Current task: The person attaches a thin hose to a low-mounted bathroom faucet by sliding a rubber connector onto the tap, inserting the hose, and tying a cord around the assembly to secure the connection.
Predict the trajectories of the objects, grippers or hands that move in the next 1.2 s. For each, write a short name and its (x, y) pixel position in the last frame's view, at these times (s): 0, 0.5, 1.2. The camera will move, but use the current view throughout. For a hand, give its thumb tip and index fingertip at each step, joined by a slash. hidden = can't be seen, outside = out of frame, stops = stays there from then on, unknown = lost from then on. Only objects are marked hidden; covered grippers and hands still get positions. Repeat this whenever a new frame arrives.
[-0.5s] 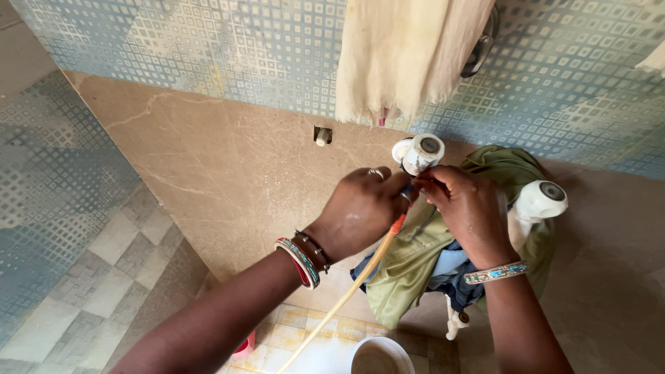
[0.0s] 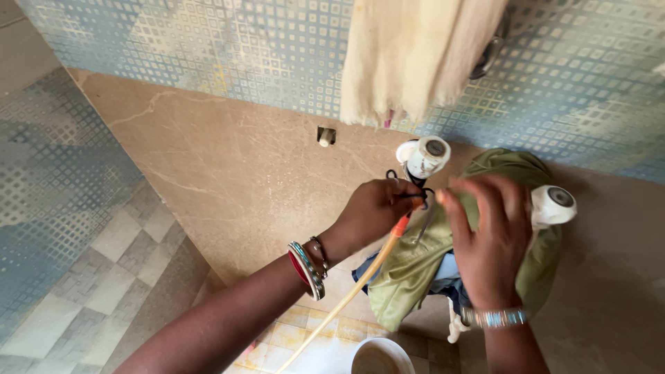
left hand: (417, 201)/(422, 199) (405, 199)/(416, 199) (386, 188)/(393, 177)
right hand: (434, 196)/(447, 188) (421, 214)/(435, 204) (445, 232)/(449, 220)

